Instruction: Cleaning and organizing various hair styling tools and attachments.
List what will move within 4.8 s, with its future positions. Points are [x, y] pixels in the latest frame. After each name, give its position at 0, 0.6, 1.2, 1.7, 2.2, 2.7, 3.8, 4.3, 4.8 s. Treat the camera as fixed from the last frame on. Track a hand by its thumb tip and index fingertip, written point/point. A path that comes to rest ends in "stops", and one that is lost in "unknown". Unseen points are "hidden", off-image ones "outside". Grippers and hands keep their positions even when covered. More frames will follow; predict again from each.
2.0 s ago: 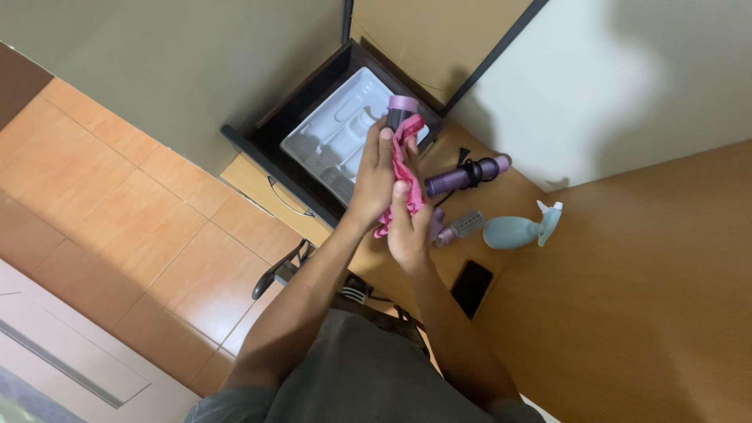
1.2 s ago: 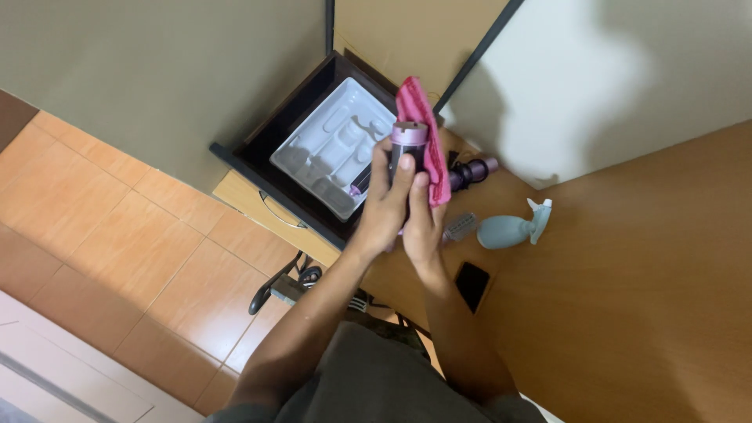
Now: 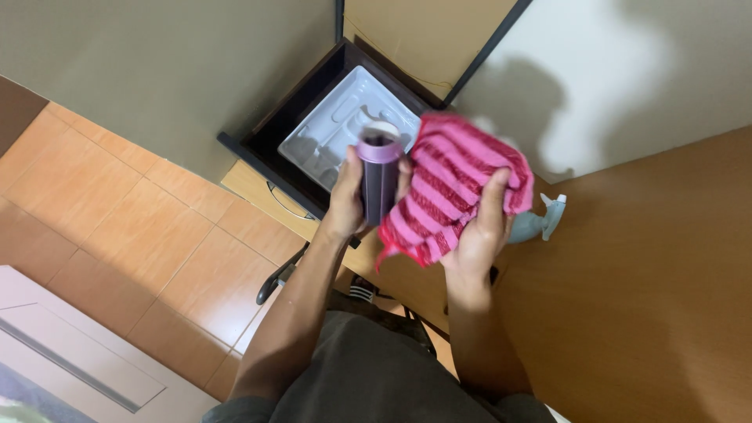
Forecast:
black curling barrel with purple ends: [378, 179] [393, 176] [390, 195] [394, 173] [400, 156] [377, 144] [374, 154] [372, 153] [357, 155]
pink and red striped cloth: [452, 186] [432, 168] [408, 149] [435, 152] [428, 182] [404, 197] [450, 188] [465, 192] [483, 201]
left hand: [345, 150]/[402, 159] [403, 157]/[411, 146] [390, 160]/[403, 144] [405, 163]/[410, 168] [389, 149]/[415, 148] [380, 151]/[374, 142] [365, 180]/[368, 149] [366, 179]/[373, 171] [455, 208]/[464, 180]
right hand: [502, 173]/[468, 145] [458, 146]/[444, 136] [401, 153]/[402, 120] [444, 156]/[442, 142] [441, 169]/[433, 156] [424, 179]/[417, 173] [484, 178]/[464, 168] [500, 184]/[494, 175] [512, 196]/[513, 186]

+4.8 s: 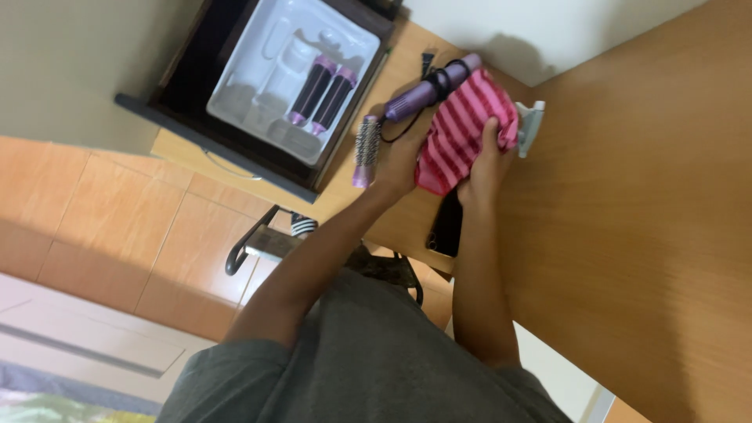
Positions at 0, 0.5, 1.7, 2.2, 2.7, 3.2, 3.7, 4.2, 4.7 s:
pink and red striped cloth: [463, 129] [483, 152] [469, 143] [475, 134] [412, 124] [509, 168] [432, 165] [366, 164] [346, 175]
lilac flat brush attachment: [446, 159] [446, 159] [432, 105] [343, 117] [361, 168] [469, 180] [402, 186] [320, 197] [309, 234]
left hand: [431, 143]/[437, 108] [404, 147]/[397, 128] [428, 152]/[419, 135] [356, 145]/[358, 101] [381, 153]/[386, 116] [461, 167]/[477, 168] [405, 185]/[396, 155] [363, 177]/[361, 143] [349, 176]/[340, 145]
right hand: [495, 119]/[497, 106] [512, 142]/[510, 132] [501, 130]/[499, 121] [522, 154]/[550, 121] [404, 141]/[416, 106] [513, 185]/[511, 159] [438, 171]/[437, 153] [351, 205]/[355, 160] [342, 211]/[332, 162]

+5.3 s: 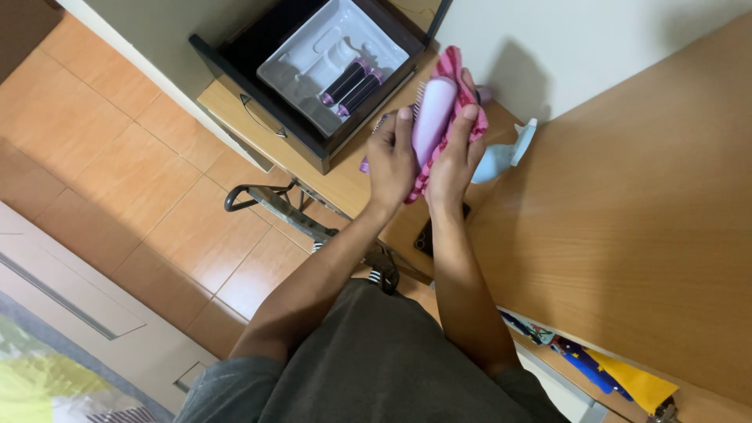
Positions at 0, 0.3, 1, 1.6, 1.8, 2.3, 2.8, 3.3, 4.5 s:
pink and red striped cloth: [458, 118] [429, 125] [440, 106] [453, 116] [447, 124] [501, 111] [458, 94] [456, 87] [436, 75]
lilac flat brush attachment: [431, 120] [400, 95] [406, 116] [422, 119] [419, 107] [421, 99] [421, 83] [426, 87] [416, 107]
left hand: [407, 117]/[417, 116] [417, 112]/[422, 119] [383, 99]/[399, 80] [401, 111]/[426, 101] [418, 111]/[424, 87] [427, 98]/[421, 83] [402, 52]/[432, 50] [402, 62]/[417, 44] [401, 149]/[401, 98]
right hand: [471, 107]/[464, 75] [452, 111]/[435, 89] [436, 126]/[425, 108] [461, 127]/[447, 106] [443, 137]/[434, 117] [536, 113]/[528, 86] [475, 90]/[454, 80] [463, 99]/[443, 77] [452, 76]/[457, 69]

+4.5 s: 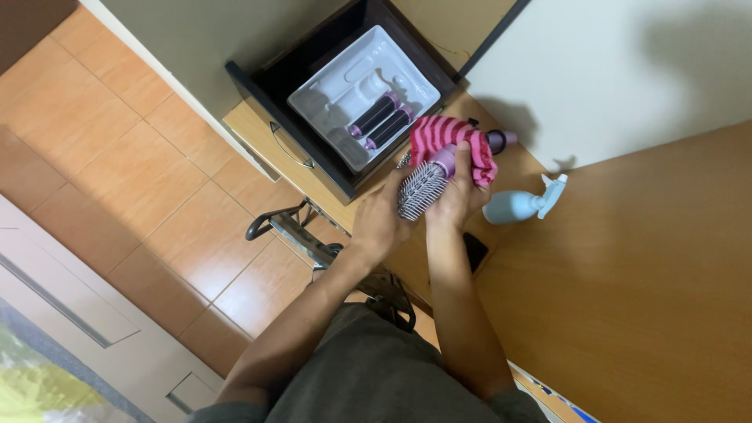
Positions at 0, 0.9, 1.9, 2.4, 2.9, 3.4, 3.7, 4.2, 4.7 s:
pink and red striped cloth: [449, 141] [413, 160] [400, 166] [404, 171] [429, 193] [440, 199] [449, 215] [444, 216] [440, 215]
lilac flat brush attachment: [428, 183] [386, 132] [363, 91] [353, 93] [343, 97] stops
round bristle brush attachment: [404, 160] [404, 160] [404, 160] [404, 160] [404, 160] [404, 160] [404, 160] [409, 175] [394, 181]
left hand: [408, 214]/[412, 165] [402, 165]/[392, 151] [357, 114]/[343, 91] [348, 112]/[338, 96] [403, 169]/[410, 161] [423, 188]/[430, 184] [410, 193]/[407, 183] [393, 196]/[376, 177] [403, 202]/[371, 179]
right hand: [465, 145]/[471, 137] [412, 154]/[413, 147] [421, 157]/[423, 150] [425, 164]/[427, 156] [449, 187]/[453, 180] [469, 202]/[459, 188] [464, 212]/[485, 205] [458, 213]/[475, 202] [453, 213]/[463, 202]

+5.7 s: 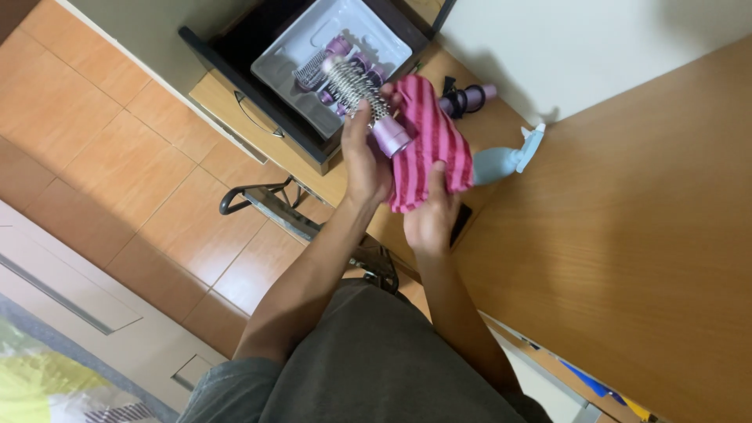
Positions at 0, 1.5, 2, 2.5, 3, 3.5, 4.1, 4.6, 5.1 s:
pink and red striped cloth: [428, 143] [463, 152] [478, 130] [501, 138] [460, 136] [467, 147] [476, 139] [417, 183] [456, 175]
round bristle brush attachment: [364, 103] [408, 125] [432, 166] [428, 154] [411, 132] [424, 191] [422, 154] [382, 121] [426, 143]
left hand: [363, 100]/[380, 92] [421, 167]/[420, 107] [431, 190]/[443, 164] [442, 174]/[435, 157] [386, 118]/[414, 127] [401, 155]/[426, 222] [436, 172]/[416, 154] [388, 140]/[387, 120] [434, 168]/[413, 137]
right hand: [438, 163]/[446, 140] [477, 143]/[482, 125] [504, 121]/[472, 100] [501, 115]/[507, 100] [443, 136]/[456, 117] [499, 155]/[459, 120] [469, 126]/[483, 107] [411, 184]/[414, 154] [441, 167]/[434, 148]

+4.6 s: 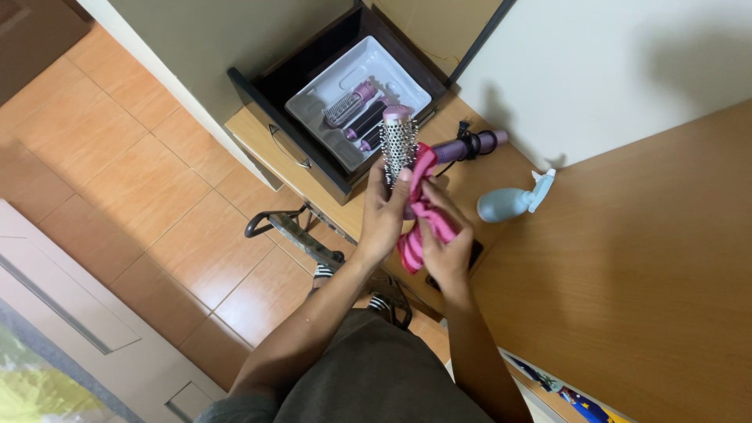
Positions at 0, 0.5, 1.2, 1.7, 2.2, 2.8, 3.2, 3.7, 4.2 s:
pink and red striped cloth: [427, 214] [464, 208] [478, 189] [444, 229] [472, 172] [472, 200] [452, 188] [451, 176] [450, 172]
round bristle brush attachment: [398, 155] [437, 177] [443, 182] [452, 193] [442, 192] [431, 200] [396, 158] [418, 147] [394, 105]
left hand: [402, 172]/[401, 154] [444, 200]/[425, 170] [443, 201]/[436, 180] [451, 221]/[444, 177] [447, 220]/[443, 178] [401, 188]/[429, 211] [380, 152]/[401, 170] [425, 162]/[412, 139] [404, 106]/[387, 109]
right hand: [421, 214]/[425, 186] [450, 199]/[444, 182] [477, 195]/[478, 178] [469, 197]/[451, 185] [469, 164]/[476, 147] [513, 154]/[475, 147] [496, 159]/[471, 150] [438, 160]/[427, 153] [476, 149]/[468, 148]

